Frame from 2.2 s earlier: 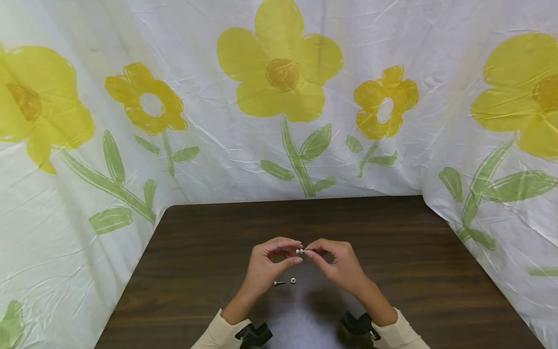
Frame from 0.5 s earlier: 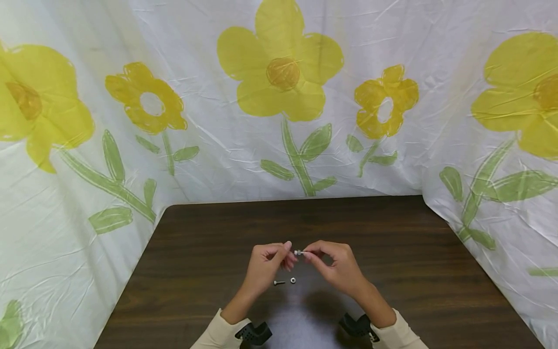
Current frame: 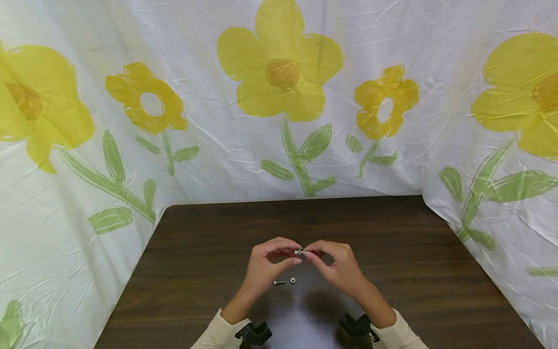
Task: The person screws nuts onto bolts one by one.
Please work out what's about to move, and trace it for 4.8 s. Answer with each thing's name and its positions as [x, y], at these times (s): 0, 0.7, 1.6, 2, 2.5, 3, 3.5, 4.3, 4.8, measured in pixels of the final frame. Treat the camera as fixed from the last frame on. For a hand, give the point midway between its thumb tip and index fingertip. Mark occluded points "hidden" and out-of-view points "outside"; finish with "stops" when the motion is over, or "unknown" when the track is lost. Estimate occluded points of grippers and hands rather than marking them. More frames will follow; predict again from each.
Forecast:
silver bolt: [300, 252] [300, 252] [299, 252] [299, 252] [299, 252] [299, 254] [299, 252] [268, 252] [256, 257]
silver hex nut: [298, 252] [298, 252] [297, 252] [297, 252] [297, 252] [296, 254] [298, 252] [267, 252] [253, 257]
left hand: [295, 254] [293, 255] [295, 253] [291, 254] [295, 253] [291, 254] [291, 253] [261, 251] [250, 257]
right hand: [301, 256] [301, 257] [301, 257] [301, 256] [301, 256] [300, 258] [298, 257] [267, 254] [255, 261]

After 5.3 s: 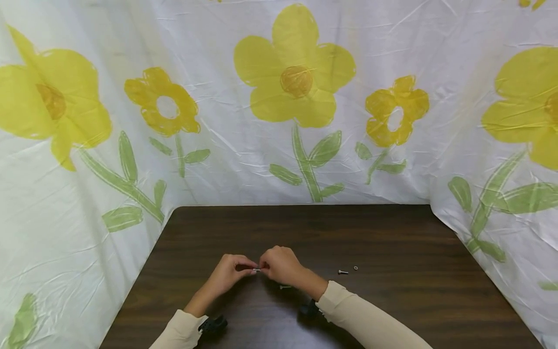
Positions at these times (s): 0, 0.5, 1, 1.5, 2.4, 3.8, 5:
silver bolt: [285, 287] [285, 287] [285, 287] [285, 287] [285, 287] [286, 286] [285, 261]
left hand: [254, 270] [250, 277] [250, 277] [252, 270] [273, 279] [280, 288] [278, 263]
right hand: [257, 271] [254, 278] [253, 278] [262, 275] [287, 276] [294, 285] [294, 286]

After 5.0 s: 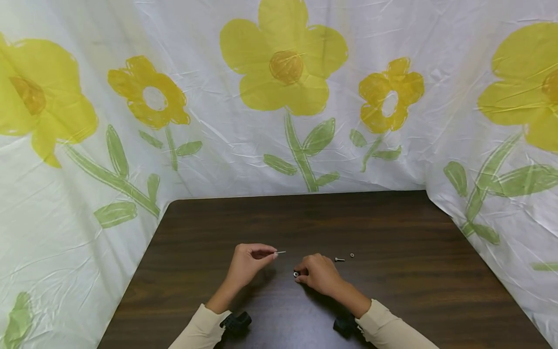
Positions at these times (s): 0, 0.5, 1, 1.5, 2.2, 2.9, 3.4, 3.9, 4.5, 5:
silver bolt: [280, 252] [283, 249] [285, 248] [284, 246] [289, 242] [297, 241] [298, 238] [298, 238] [298, 235] [299, 240]
silver hex nut: [296, 274] [295, 275] [296, 274] [302, 251] [306, 241] stops
left hand: [274, 254] [275, 250] [276, 250] [276, 248] [281, 244] [289, 243] [290, 239] [291, 240] [290, 237] [291, 242]
right hand: [290, 276] [290, 276] [292, 274] [297, 254] [300, 243] stops

